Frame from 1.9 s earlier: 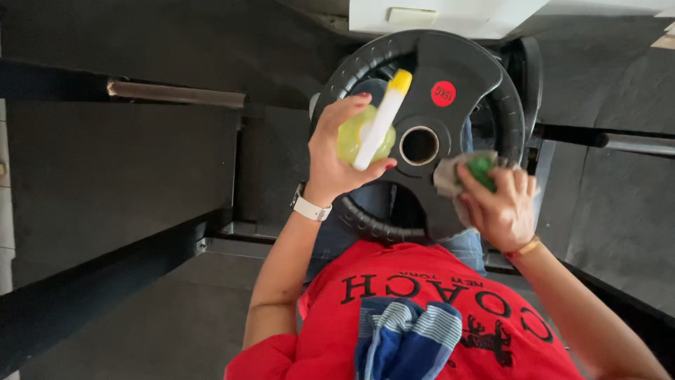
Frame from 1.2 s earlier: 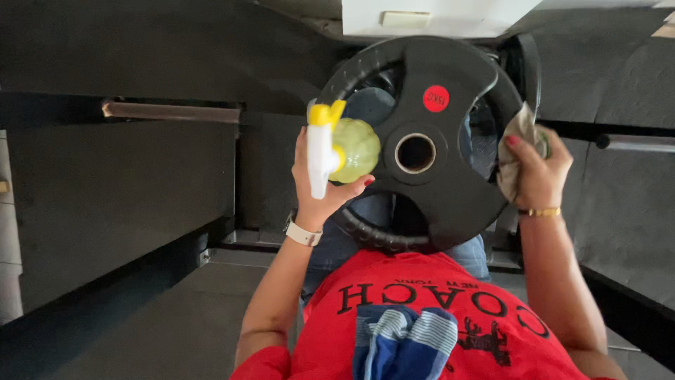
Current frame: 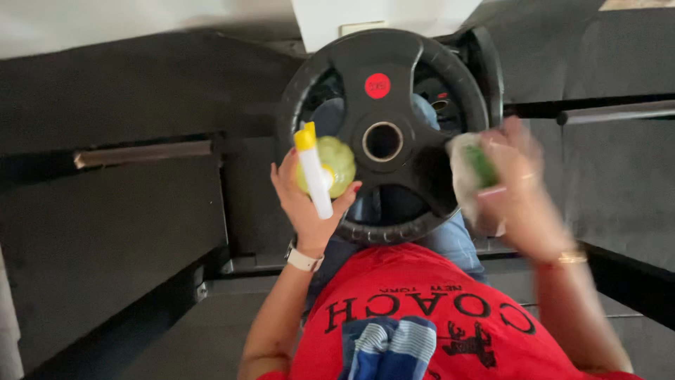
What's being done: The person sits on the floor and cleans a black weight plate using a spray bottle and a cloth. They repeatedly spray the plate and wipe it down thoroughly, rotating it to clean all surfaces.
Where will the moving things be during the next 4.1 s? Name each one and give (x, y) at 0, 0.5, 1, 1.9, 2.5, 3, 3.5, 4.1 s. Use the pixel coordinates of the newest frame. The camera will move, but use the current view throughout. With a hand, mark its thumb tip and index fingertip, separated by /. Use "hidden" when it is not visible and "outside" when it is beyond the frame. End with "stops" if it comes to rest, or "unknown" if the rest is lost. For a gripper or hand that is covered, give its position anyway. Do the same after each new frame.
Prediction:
yellow spray bottle: (322, 169) (324, 167) (329, 161) (328, 156) (325, 157) (328, 160) (324, 160) (323, 167)
grey and green cleaning cloth: (474, 177) (431, 39) (455, 186) (421, 220) (400, 230) (378, 229) (573, 165) (464, 54)
right hand: (484, 191)/(482, 148) (445, 44)/outside (454, 221)/(437, 207) (427, 237)/(409, 217) (417, 258)/(402, 249) (371, 265)/(362, 260) (544, 206)/(537, 196) (464, 68)/(463, 47)

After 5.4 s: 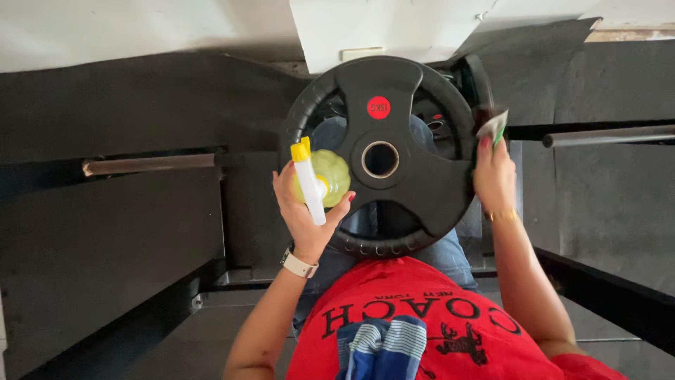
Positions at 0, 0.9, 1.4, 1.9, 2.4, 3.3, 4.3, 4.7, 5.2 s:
yellow spray bottle: (319, 179) (188, 289) (241, 219) (285, 181) (301, 181) (309, 186) (283, 201) (298, 189) (304, 186)
grey and green cleaning cloth: (490, 127) (281, 158) (365, 237) (469, 177) (418, 59) (444, 75) (281, 105) (299, 76) (478, 105)
left hand: (354, 201)/(296, 172) (261, 290)/(182, 267) (298, 232)/(218, 200) (323, 204)/(273, 161) (337, 206)/(273, 172) (344, 210)/(292, 172) (326, 210)/(258, 198) (335, 203)/(276, 180) (340, 202)/(282, 174)
right hand: (489, 146)/(489, 142) (273, 205)/(285, 198) (388, 282)/(376, 272) (488, 210)/(493, 170) (423, 72)/(425, 79) (446, 72)/(446, 78) (297, 109)/(309, 105) (310, 88)/(320, 76) (482, 125)/(470, 115)

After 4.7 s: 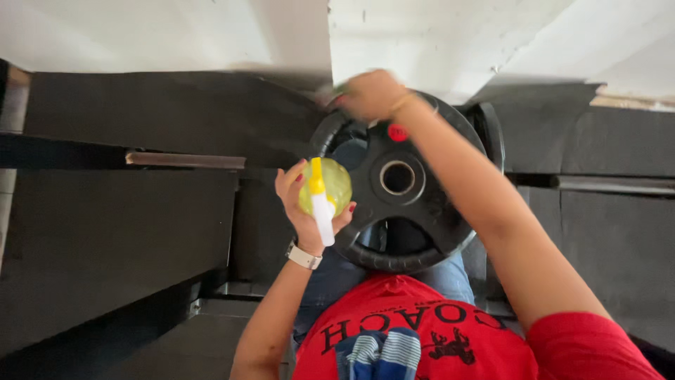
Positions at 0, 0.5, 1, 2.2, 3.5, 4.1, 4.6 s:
yellow spray bottle: (325, 192) (330, 190) (329, 188) (339, 195) (347, 196) (342, 192) (356, 187)
grey and green cleaning cloth: (332, 98) (490, 142) (466, 208) (382, 83) (426, 165) (434, 173) (455, 207)
left hand: (356, 209)/(306, 181) (360, 209)/(312, 177) (360, 210)/(311, 175) (364, 227)/(317, 177) (369, 212)/(335, 181) (370, 216)/(326, 177) (380, 217)/(345, 171)
right hand: (341, 110)/(351, 101) (493, 160)/(482, 150) (473, 235)/(485, 196) (387, 81)/(398, 85) (420, 188)/(418, 159) (430, 197)/(424, 176) (462, 235)/(451, 213)

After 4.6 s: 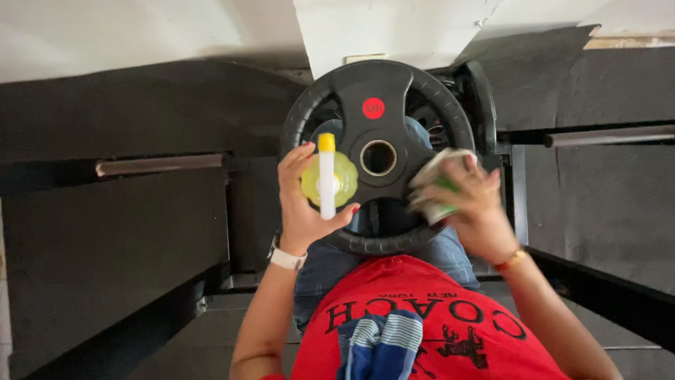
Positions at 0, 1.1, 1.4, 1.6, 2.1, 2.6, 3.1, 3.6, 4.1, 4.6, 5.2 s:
yellow spray bottle: (329, 179) (375, 248) (374, 251) (390, 219) (330, 187) (333, 181) (334, 180) (325, 183) (230, 263) (237, 246) (286, 229)
grey and green cleaning cloth: (440, 185) (470, 185) (463, 184) (503, 176) (404, 147) (385, 103) (454, 230) (445, 114) (277, 144) (311, 226) (442, 203)
left hand: (359, 208)/(315, 165) (443, 234)/(429, 227) (436, 237)/(429, 224) (419, 233)/(419, 200) (346, 189)/(336, 156) (346, 172)/(342, 146) (349, 173)/(338, 140) (347, 174)/(334, 143) (243, 278)/(209, 242) (239, 242)/(227, 227) (287, 222)/(266, 210)
right hand: (449, 213)/(436, 192) (515, 189)/(476, 171) (513, 182)/(473, 166) (548, 183)/(514, 163) (402, 176)/(398, 145) (399, 129)/(380, 103) (474, 237)/(453, 223) (447, 129)/(456, 107) (275, 180)/(278, 170) (327, 258)/(310, 252) (452, 225)/(430, 215)

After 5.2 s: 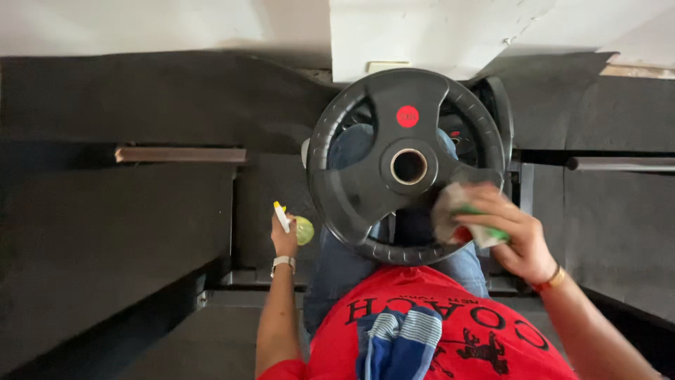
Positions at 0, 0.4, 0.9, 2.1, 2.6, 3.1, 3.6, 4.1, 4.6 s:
yellow spray bottle: (295, 227) (296, 232) (296, 232) (305, 240) stops
grey and green cleaning cloth: (467, 216) (481, 162) (317, 99) (322, 121) (379, 63) (499, 148) (488, 199) (382, 74) (377, 238)
left hand: (297, 220)/(278, 206) (299, 225)/(278, 218) (297, 236)/(284, 233) (323, 164)/(307, 156) (328, 161)/(310, 158) (322, 161)/(310, 158) (325, 162)/(320, 158) (286, 170)/(288, 153) (289, 177)/(309, 162)
right hand: (476, 239)/(454, 227) (485, 190)/(489, 153) (334, 103)/(320, 107) (302, 143)/(308, 125) (372, 69)/(388, 70) (490, 164)/(495, 172) (481, 209)/(512, 186) (346, 87)/(373, 85) (379, 293)/(369, 281)

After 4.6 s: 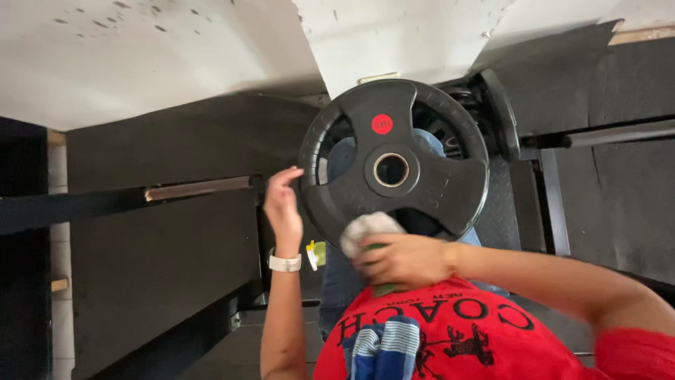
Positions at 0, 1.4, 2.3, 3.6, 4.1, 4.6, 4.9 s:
black 15 kg weight plate: (391, 170) (389, 173) (404, 169) (410, 219) (422, 198) (417, 191) (400, 176)
grey and green cleaning cloth: (372, 241) (460, 96) (499, 93) (527, 214) (517, 146) (505, 157) (490, 174)
left hand: (281, 195)/(300, 179) (312, 178)/(316, 171) (323, 187)/(321, 178) (304, 253)/(329, 259) (357, 286)/(375, 273) (374, 260)/(384, 264) (339, 224)/(350, 240)
right hand: (378, 293)/(371, 283) (430, 131)/(438, 118) (468, 129)/(484, 118) (491, 228)/(525, 222) (498, 169)/(515, 157) (481, 168)/(506, 159) (481, 183)/(492, 173)

